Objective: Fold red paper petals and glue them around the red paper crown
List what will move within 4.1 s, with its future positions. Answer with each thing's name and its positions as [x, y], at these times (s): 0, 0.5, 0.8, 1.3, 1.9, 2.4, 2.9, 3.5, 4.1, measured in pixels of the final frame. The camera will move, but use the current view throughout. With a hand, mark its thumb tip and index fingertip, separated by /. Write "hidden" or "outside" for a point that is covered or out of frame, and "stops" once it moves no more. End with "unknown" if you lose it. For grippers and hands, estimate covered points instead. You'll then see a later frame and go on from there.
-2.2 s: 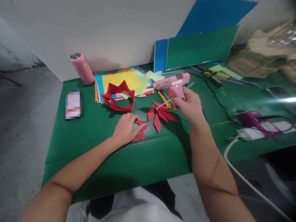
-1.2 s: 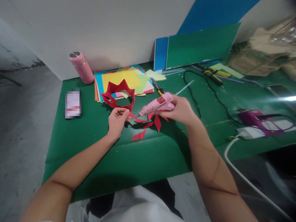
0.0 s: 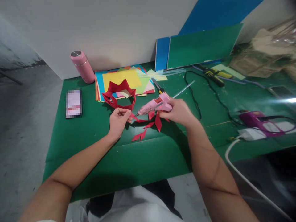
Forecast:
pink hot glue gun: [158, 104] [158, 104] [158, 104] [159, 104] [159, 105] [159, 99] [169, 91] [171, 94] [171, 94]
right hand: [160, 112]/[158, 109] [160, 113]/[161, 112] [161, 113]/[161, 111] [163, 113]/[161, 111] [163, 112]/[161, 111] [158, 105]/[164, 100] [173, 93]/[176, 101] [152, 104]/[150, 106] [133, 111]/[135, 112]

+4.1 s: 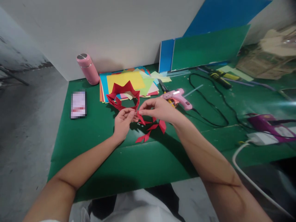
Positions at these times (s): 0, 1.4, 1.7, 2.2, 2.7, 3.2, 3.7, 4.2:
red paper crown: [124, 97] [124, 98] [127, 98] [127, 100] stops
folded red paper petal: [141, 118] [136, 107] [141, 102] [147, 92] [137, 95] [135, 93] stops
left hand: [136, 110]/[134, 111] [126, 107]/[125, 111] [137, 107]/[137, 112] [135, 109]/[131, 107] stops
right hand: [138, 113]/[139, 113] [139, 109]/[138, 113] [144, 103]/[145, 105] [148, 85]/[150, 87] [139, 94]/[142, 95] [136, 97]/[142, 97] [136, 99]/[141, 98] [136, 99]/[141, 99]

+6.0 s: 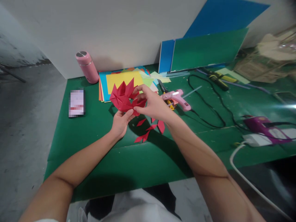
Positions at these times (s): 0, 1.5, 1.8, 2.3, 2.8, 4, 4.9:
red paper crown: [128, 100] [129, 98] [128, 96] [133, 90] [128, 97] [128, 98] [133, 94]
folded red paper petal: [130, 88] [122, 82] [121, 80] [124, 96] [119, 90] [119, 92] [122, 86]
left hand: [133, 109]/[130, 107] [128, 103]/[124, 105] [125, 101]/[121, 108] [121, 100]/[123, 104] [129, 104]/[126, 102] [129, 106]/[127, 107] [125, 103]/[120, 106]
right hand: [136, 108]/[133, 95] [139, 106]/[134, 87] [140, 102]/[131, 86] [139, 103]/[129, 88] [132, 104]/[130, 102] [130, 105]/[129, 108] [138, 96]/[136, 83]

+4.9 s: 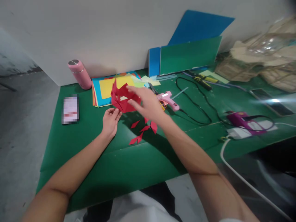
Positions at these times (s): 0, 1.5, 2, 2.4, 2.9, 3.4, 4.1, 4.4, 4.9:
pink hot glue gun: [166, 98] [171, 86] [167, 91] [159, 100] [155, 105] [156, 104] [157, 103] stops
folded red paper petal: [114, 91] [112, 100] stops
folded red paper petal: [146, 120] [146, 120] [149, 118] [141, 123] [140, 121] [140, 120] stops
left hand: [119, 107]/[114, 110] [152, 129]/[153, 123] [143, 125]/[144, 125] [132, 123]/[134, 124] [130, 121]/[133, 122] [130, 120]/[132, 121] [130, 120]/[132, 121] stops
right hand: [130, 99]/[127, 88] [175, 90]/[177, 85] [161, 100]/[170, 101] [159, 106]/[168, 106] [158, 110]/[164, 109] [159, 109]/[166, 109] [159, 109]/[169, 109] stops

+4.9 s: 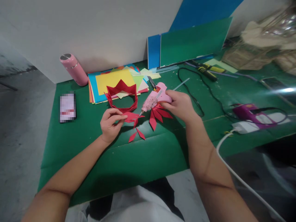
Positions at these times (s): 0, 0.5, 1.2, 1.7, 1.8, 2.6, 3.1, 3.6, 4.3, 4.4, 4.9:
pink hot glue gun: [157, 97] [158, 96] [160, 96] [162, 94] [163, 92] [166, 111] [162, 90] [162, 78] [162, 89] [165, 76] [165, 76]
folded red paper petal: [133, 117] [131, 115] [130, 114] [130, 113] [129, 112] [129, 119] [128, 119] [128, 118] [133, 124] [134, 120] [138, 127]
translucent glue stick: [173, 90] [173, 90] [173, 90] [173, 90] [173, 90] [173, 90] [176, 83] [173, 76] [170, 72] stops
left hand: [124, 116]/[126, 117] [123, 115]/[125, 116] [122, 114]/[123, 115] [121, 114]/[122, 115] [120, 114]/[121, 115] [121, 117]/[121, 117] [121, 118]/[120, 119] [121, 117]/[121, 118] [124, 120]/[126, 121] [124, 119]/[127, 119] [129, 119]/[131, 122]
right hand: [160, 102]/[167, 104] [162, 101]/[169, 103] [163, 101]/[171, 103] [161, 101]/[170, 101] [159, 103]/[169, 98] [171, 112]/[171, 120] [170, 98]/[166, 104] [167, 89]/[164, 96] [165, 100]/[166, 101] [155, 106]/[150, 106] [130, 117]/[128, 120]

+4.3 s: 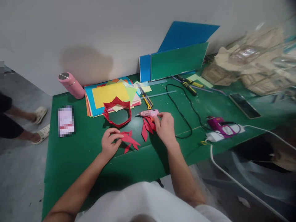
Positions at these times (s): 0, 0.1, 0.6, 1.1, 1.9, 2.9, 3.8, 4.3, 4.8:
folded red paper petal: [105, 114] [105, 114] [105, 114] [105, 114] [109, 104] [111, 103] [108, 105] stops
folded red paper petal: [129, 139] [129, 136] [133, 143] [127, 133] [128, 121] [130, 105] [125, 112] stops
left hand: [121, 135]/[123, 137] [120, 134]/[123, 135] [125, 136]/[127, 138] [113, 134]/[112, 133] [119, 121]/[117, 116] [124, 119]/[118, 115] [122, 119]/[115, 116] stops
right hand: [154, 116]/[156, 115] [146, 123]/[142, 122] [126, 136]/[124, 136] [124, 129]/[125, 130] [129, 116]/[131, 118] [131, 100]/[134, 103] [126, 106]/[129, 109] [125, 107]/[129, 109] [125, 109]/[127, 109]

